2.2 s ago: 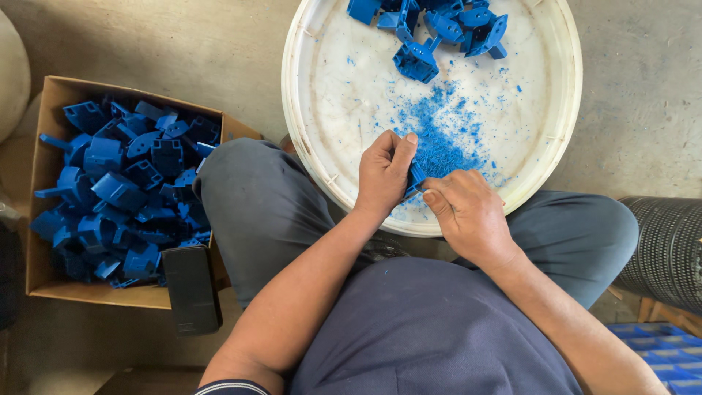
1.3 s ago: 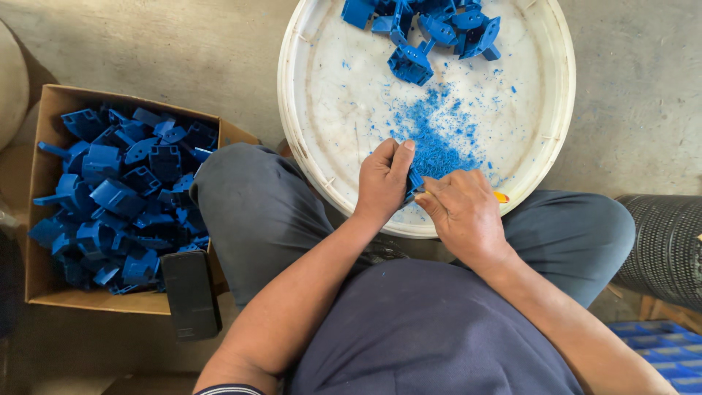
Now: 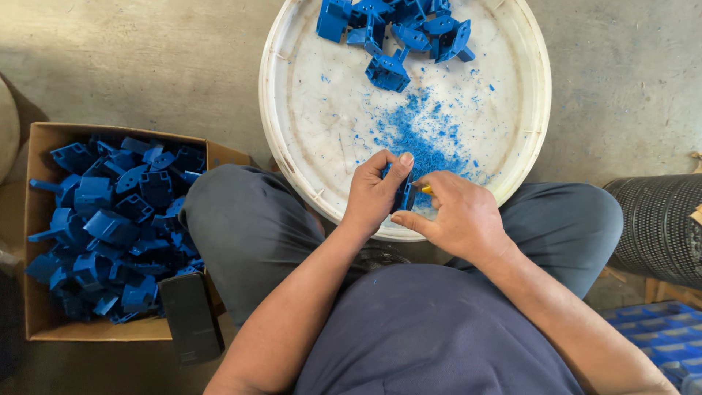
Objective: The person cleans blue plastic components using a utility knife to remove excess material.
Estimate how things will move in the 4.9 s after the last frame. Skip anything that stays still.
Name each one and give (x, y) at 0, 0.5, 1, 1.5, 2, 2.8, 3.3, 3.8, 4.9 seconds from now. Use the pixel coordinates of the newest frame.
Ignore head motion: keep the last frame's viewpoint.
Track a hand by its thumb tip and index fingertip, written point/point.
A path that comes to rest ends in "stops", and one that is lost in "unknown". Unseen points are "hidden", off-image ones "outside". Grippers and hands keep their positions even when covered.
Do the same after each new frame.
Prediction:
blue plastic component: (404, 193) (406, 192) (404, 197) (403, 193) (400, 187) (399, 189) (400, 189) (391, 176) (394, 176)
yellow utility knife: (429, 190) (427, 190) (424, 194) (421, 201) (417, 208) (419, 201) (418, 209) (424, 191) (425, 193)
left hand: (409, 158)/(404, 179) (411, 158)/(404, 179) (411, 159)/(402, 181) (409, 156)/(402, 179) (403, 151)/(400, 173) (403, 151)/(401, 173) (400, 150)/(398, 173) (365, 144)/(379, 155) (372, 146)/(383, 164)
right hand: (394, 222)/(420, 189) (396, 221)/(422, 193) (391, 229)/(425, 196) (391, 220)/(419, 201) (389, 218)/(421, 210) (389, 219)/(422, 203) (389, 217)/(424, 214) (394, 202)/(421, 201) (408, 193)/(422, 199)

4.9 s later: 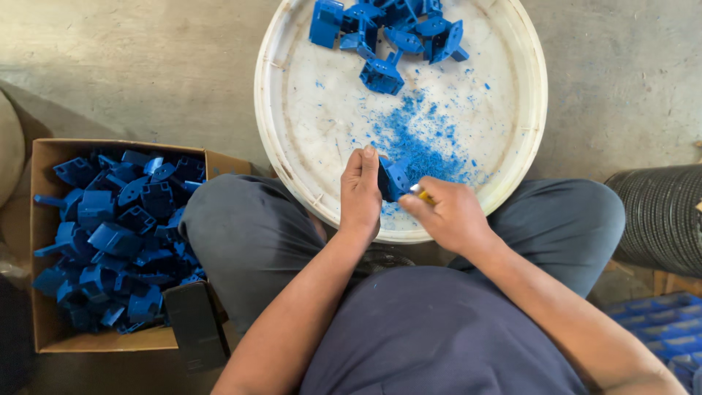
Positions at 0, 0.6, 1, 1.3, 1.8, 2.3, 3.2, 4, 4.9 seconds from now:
blue plastic component: (393, 179) (402, 199) stops
yellow utility knife: (424, 195) (414, 179) (413, 200) (437, 199) (421, 198) (420, 198) (421, 197) (421, 216) (426, 212)
left hand: (369, 150)/(381, 168) (397, 163)/(397, 178) (393, 160)/(394, 176) (386, 157)/(387, 174) (386, 153)/(386, 173) (386, 153)/(387, 173) (388, 154)/(388, 175) stops
right hand: (407, 195)/(422, 201) (416, 178)/(427, 179) (414, 199)/(425, 199) (416, 204)/(424, 195) (395, 216)/(415, 195) (395, 215)/(416, 198) (395, 215)/(419, 197) (393, 223)/(426, 228) (417, 209)/(421, 207)

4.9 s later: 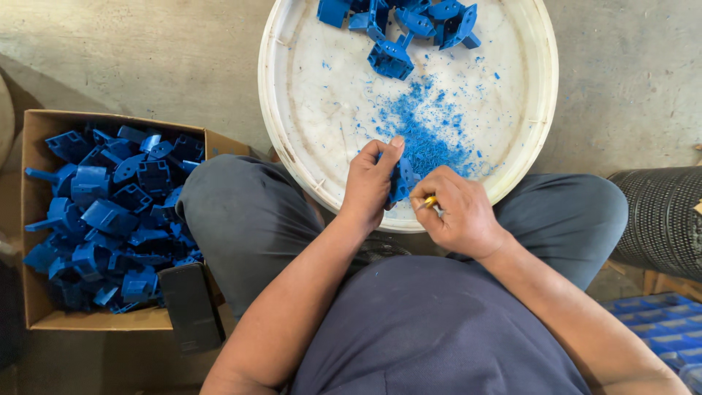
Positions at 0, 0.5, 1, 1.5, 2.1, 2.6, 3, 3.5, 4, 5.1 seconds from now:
blue plastic component: (403, 182) (402, 179) (404, 175) (411, 166) (404, 178) (403, 176) (402, 166) (405, 182) (406, 188) (407, 190)
yellow utility knife: (430, 201) (443, 188) (438, 202) (450, 195) (429, 191) (427, 197) (432, 176) (435, 179) (430, 177) (427, 184)
left hand: (399, 139)/(395, 162) (394, 140)/(395, 156) (391, 142)/(395, 155) (399, 149)/(401, 146) (393, 143)/(398, 161) (390, 143)/(396, 161) (389, 145)/(394, 138) (401, 153)/(403, 149) (403, 157)/(403, 154) (405, 159)/(402, 160)
right hand: (421, 197)/(425, 196) (409, 199)/(421, 179) (415, 194)/(422, 190) (430, 178)/(431, 163) (401, 203)/(430, 192) (402, 203)/(433, 204) (410, 182)/(418, 183) (411, 188)/(421, 178) (400, 219)/(422, 176) (397, 217)/(427, 190)

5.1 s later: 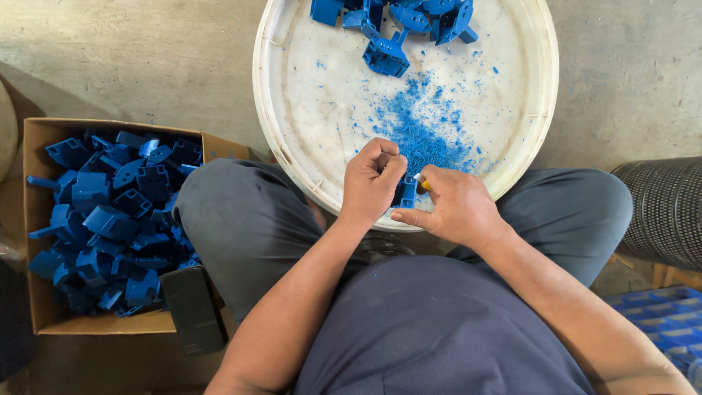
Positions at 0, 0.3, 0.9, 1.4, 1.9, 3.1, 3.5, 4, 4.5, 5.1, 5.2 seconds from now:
blue plastic component: (405, 191) (404, 189) (401, 185) (407, 179) (406, 182) (407, 184) (407, 183) (399, 174) (405, 174) stops
yellow utility knife: (426, 184) (422, 192) (420, 204) (439, 176) (436, 175) (434, 179) (428, 181) (425, 193) (429, 173) (423, 187) (421, 187)
left hand: (402, 160)/(399, 160) (400, 158)/(397, 157) (397, 153)/(393, 155) (390, 145)/(402, 163) (393, 149)/(404, 164) (397, 150)/(404, 168) (396, 151)/(399, 174) (381, 144)/(385, 168) (389, 147)/(393, 169) stops
right hand: (395, 219)/(426, 190) (394, 215)/(426, 200) (394, 211)/(428, 209) (409, 192)/(427, 172) (401, 201)/(430, 177) (399, 201)/(432, 186) (399, 197)/(431, 186) (401, 198)/(425, 200) (400, 191)/(427, 174) (401, 193)/(429, 190) (401, 192)/(429, 194)

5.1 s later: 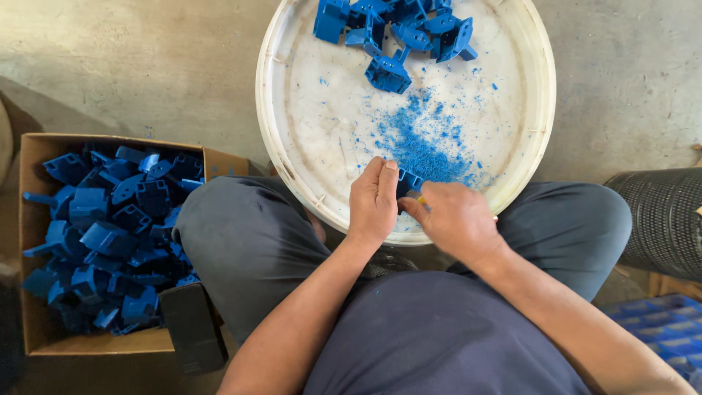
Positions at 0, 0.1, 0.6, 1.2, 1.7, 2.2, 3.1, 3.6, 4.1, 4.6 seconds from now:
blue plastic component: (407, 184) (405, 183) (401, 182) (405, 183) (405, 181) (403, 198) (402, 199) (403, 196) stops
yellow utility knife: (422, 200) (421, 201) (437, 195) (432, 197) (432, 198) (435, 191) (422, 199) (424, 199) (422, 198) (419, 201)
left hand: (391, 163)/(393, 184) (388, 162)/(391, 183) (396, 167)/(394, 166) (404, 181)/(400, 171) (402, 169)/(404, 169) (403, 165)/(407, 176) (408, 167)/(405, 182) (407, 163)/(404, 180) stops
right hand: (401, 206)/(428, 203) (401, 205)/(429, 207) (410, 204)/(426, 191) (403, 203)/(434, 206) (405, 202)/(431, 202) (400, 232)/(428, 191) (392, 225)/(424, 201) stops

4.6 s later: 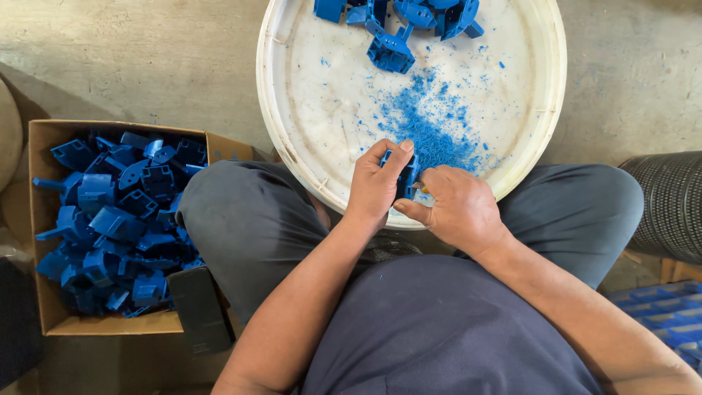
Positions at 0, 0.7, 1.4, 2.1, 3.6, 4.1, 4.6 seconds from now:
yellow utility knife: (423, 188) (424, 191) (429, 193) (429, 183) (420, 161) (416, 180) (426, 167)
left hand: (407, 145)/(405, 163) (404, 144)/(404, 161) (385, 138)/(389, 151) (378, 141)/(385, 151) (392, 144)/(396, 160) stops
right hand: (397, 207)/(427, 190) (395, 214)/(430, 193) (399, 204)/(429, 202) (402, 191)/(431, 194) (424, 159)/(434, 159) (420, 180)/(430, 179) (431, 168)/(440, 168)

